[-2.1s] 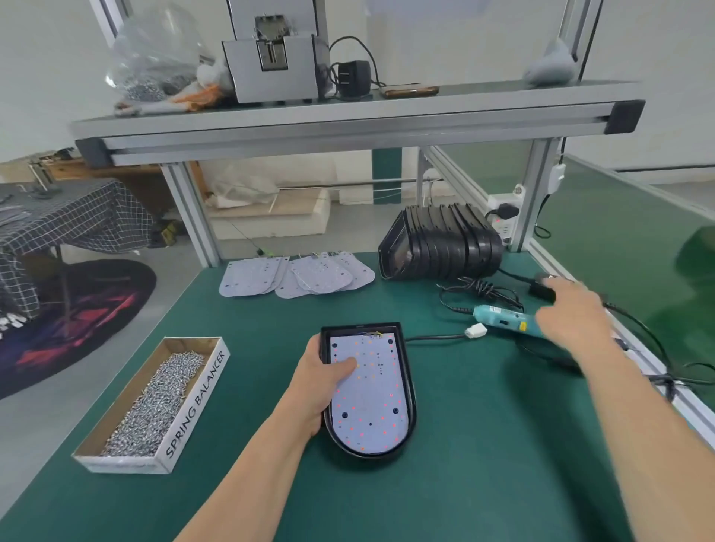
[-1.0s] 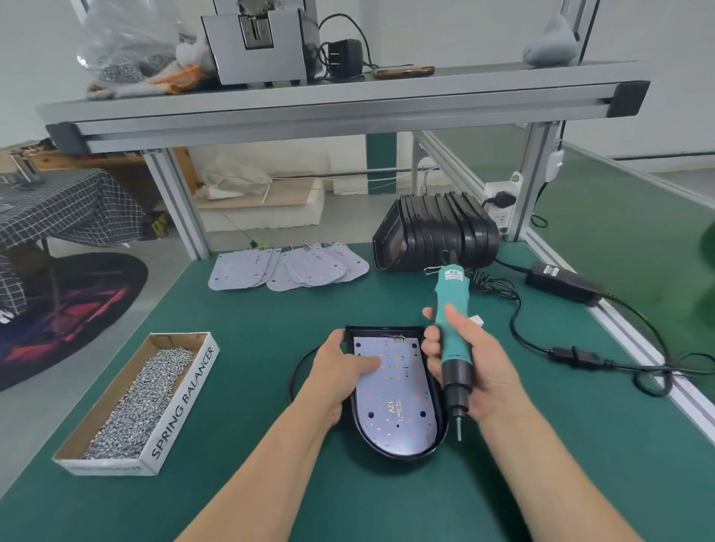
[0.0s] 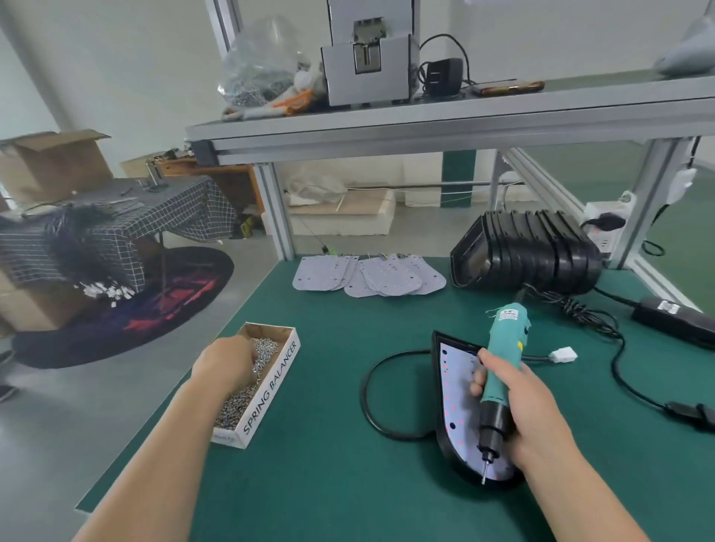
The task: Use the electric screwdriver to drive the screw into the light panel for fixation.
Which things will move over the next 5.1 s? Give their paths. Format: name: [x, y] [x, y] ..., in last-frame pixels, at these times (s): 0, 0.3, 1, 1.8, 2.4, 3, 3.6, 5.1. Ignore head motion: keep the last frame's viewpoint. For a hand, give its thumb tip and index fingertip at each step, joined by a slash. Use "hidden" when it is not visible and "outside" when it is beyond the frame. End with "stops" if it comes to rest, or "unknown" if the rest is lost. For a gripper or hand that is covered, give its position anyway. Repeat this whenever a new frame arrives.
teal electric screwdriver: [502, 374] [504, 374] [515, 366] [560, 340] [572, 325] [633, 306] [637, 315] [597, 285]
left hand: [242, 372]/[252, 366] [257, 368]/[262, 383] [307, 320]/[316, 314] [483, 373]/[487, 375] [475, 355]/[492, 362] [495, 373]/[510, 366] [499, 377]/[510, 367] [479, 370]/[446, 353]
right hand: [476, 349]/[481, 360] [491, 340]/[480, 352] [510, 329]/[487, 337] [569, 304]/[527, 305] [559, 295]/[542, 296] [626, 269]/[612, 284] [639, 279]/[617, 293] [577, 264]/[578, 279]

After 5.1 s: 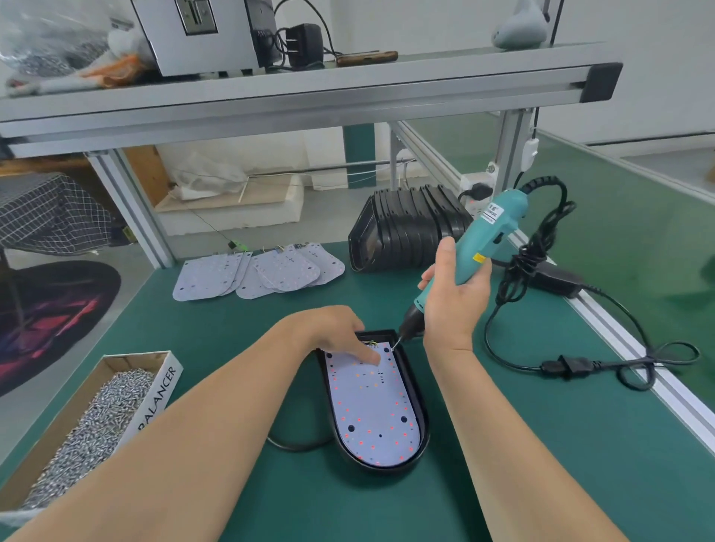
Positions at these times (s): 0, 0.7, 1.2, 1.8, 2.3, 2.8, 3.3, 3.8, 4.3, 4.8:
teal electric screwdriver: [466, 257] [435, 256] [438, 262] [523, 287] [541, 308] [541, 314] [551, 316] [550, 312] [524, 309] [466, 322]
assembled taillight with LED panel: [373, 399] [370, 399] [370, 398] [390, 434] [390, 434] [390, 434] [390, 434] [390, 434] [390, 434] [371, 412]
left hand: [379, 355]/[346, 345] [382, 357]/[354, 349] [381, 358]/[355, 351] [339, 312]/[348, 300] [381, 367]/[402, 356] [392, 376]/[392, 374] [400, 385]/[407, 369] [396, 383]/[404, 371] [325, 351]/[304, 386] [361, 389]/[346, 391]
right hand: [447, 239]/[450, 253] [409, 247]/[415, 255] [408, 252]/[416, 268] [507, 254]/[513, 270] [540, 273]/[537, 282] [532, 277]/[537, 287] [540, 280]/[549, 287] [532, 281]/[548, 278] [499, 283]/[512, 293] [423, 313]/[443, 311]

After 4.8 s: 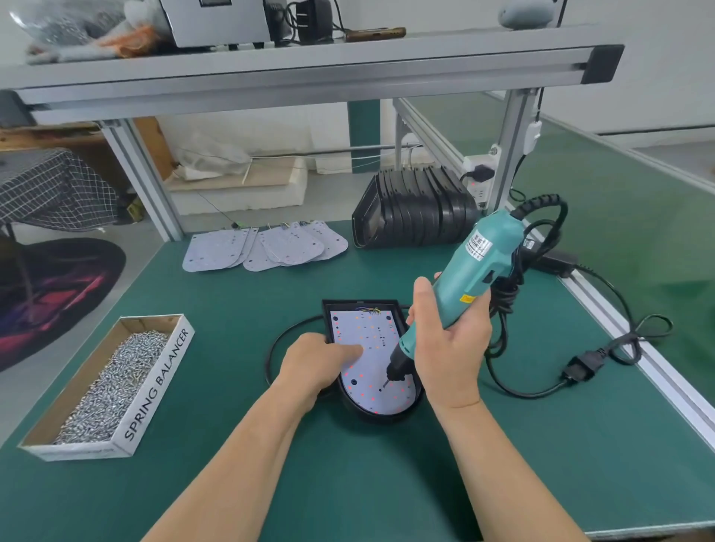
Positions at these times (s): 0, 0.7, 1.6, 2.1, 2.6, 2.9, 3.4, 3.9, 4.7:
teal electric screwdriver: [460, 286] [442, 286] [440, 274] [510, 284] [507, 265] [502, 263] [501, 265] [478, 240] [399, 231]
left hand: [361, 351]/[347, 356] [360, 351]/[347, 359] [347, 332]/[313, 352] [342, 316]/[349, 324] [368, 343]/[379, 333] [367, 344]/[377, 333] [369, 344]/[376, 334] [327, 305]/[321, 308] [360, 347]/[353, 346]
right hand: [420, 277]/[439, 276] [408, 279]/[422, 289] [401, 265]/[409, 272] [499, 251]/[499, 265] [496, 228]/[495, 242] [489, 229]/[491, 241] [488, 233]/[490, 247] [459, 213]/[464, 229] [369, 223]/[385, 235]

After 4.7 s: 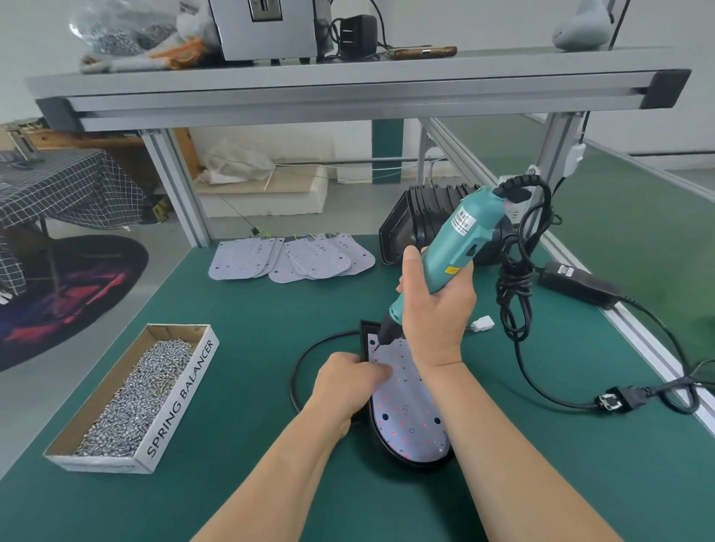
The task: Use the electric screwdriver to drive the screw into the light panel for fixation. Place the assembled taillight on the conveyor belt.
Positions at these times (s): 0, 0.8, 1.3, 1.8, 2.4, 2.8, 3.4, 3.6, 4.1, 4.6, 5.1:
teal electric screwdriver: [445, 257] [456, 237] [531, 338] [512, 335] stops
assembled taillight with LED panel: [403, 394] [405, 393] [402, 386] [404, 389] [428, 353] [641, 297] outside outside outside outside hidden
left hand: [390, 373]/[382, 370] [390, 373]/[376, 379] [377, 371]/[377, 376] [383, 367]/[369, 366] [364, 310]/[358, 352] [361, 342]/[371, 364] [363, 344]/[369, 362] [362, 344]/[370, 361] [360, 344]/[366, 360] [367, 346]/[375, 366] [310, 331]/[317, 351]
right hand: [412, 246]/[425, 258] [418, 225]/[434, 234] [516, 313]/[546, 319] [467, 334]/[440, 312] [434, 347]/[433, 331] [634, 313]/[638, 295] outside outside outside outside [455, 280]/[455, 254]

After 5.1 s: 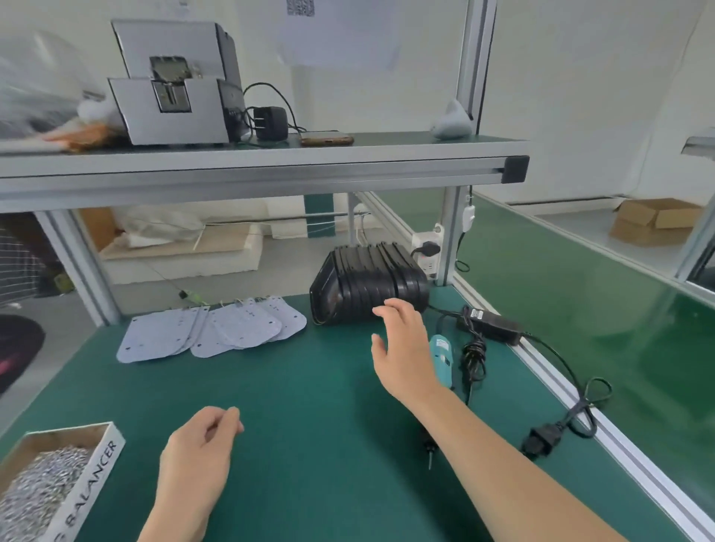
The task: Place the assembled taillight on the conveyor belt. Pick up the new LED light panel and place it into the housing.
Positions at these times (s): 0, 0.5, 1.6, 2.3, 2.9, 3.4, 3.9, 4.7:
black plastic housing: [325, 287] [322, 286] hidden hidden hidden [248, 452] [261, 501] [261, 501]
white LED panel with black cable: [152, 336] [152, 336] hidden hidden hidden [190, 264] [79, 219] [263, 415]
left hand: [233, 412]/[242, 434] [12, 511]/[32, 479] unknown
right hand: [379, 336]/[376, 310] [349, 335]/[332, 325] unknown

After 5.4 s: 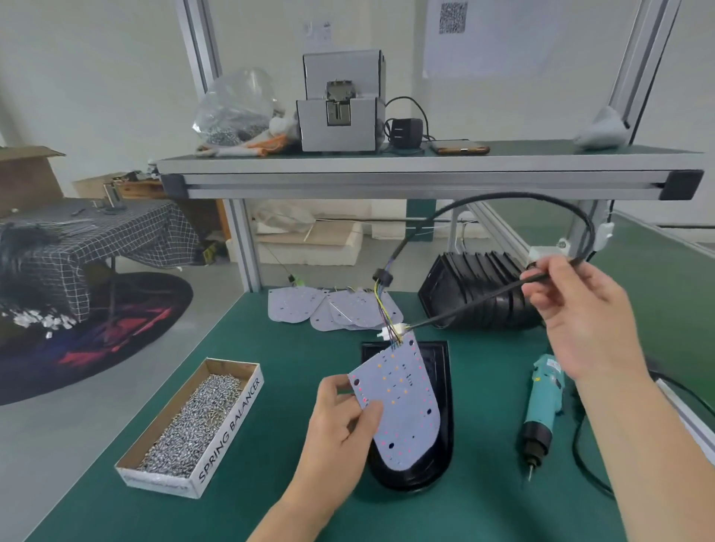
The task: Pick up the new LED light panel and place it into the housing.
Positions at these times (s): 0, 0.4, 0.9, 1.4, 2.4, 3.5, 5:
black plastic housing: [425, 413] [425, 413] [425, 413] [431, 409] [452, 355] [455, 378] [455, 378]
white LED panel with black cable: [398, 400] [403, 417] [411, 424] [417, 421] [394, 371] [390, 401] [410, 432]
left hand: [373, 398]/[390, 432] [385, 417]/[401, 427] [395, 425]/[413, 432] [396, 417]/[402, 436] [363, 349]/[384, 344] [366, 369]/[386, 361] [397, 389]/[410, 405]
right hand: [554, 257]/[540, 262] [567, 272]/[553, 276] [575, 275]/[558, 279] [565, 278]/[545, 279] [455, 343]/[441, 350] [446, 289]/[437, 285] [426, 334]/[448, 326]

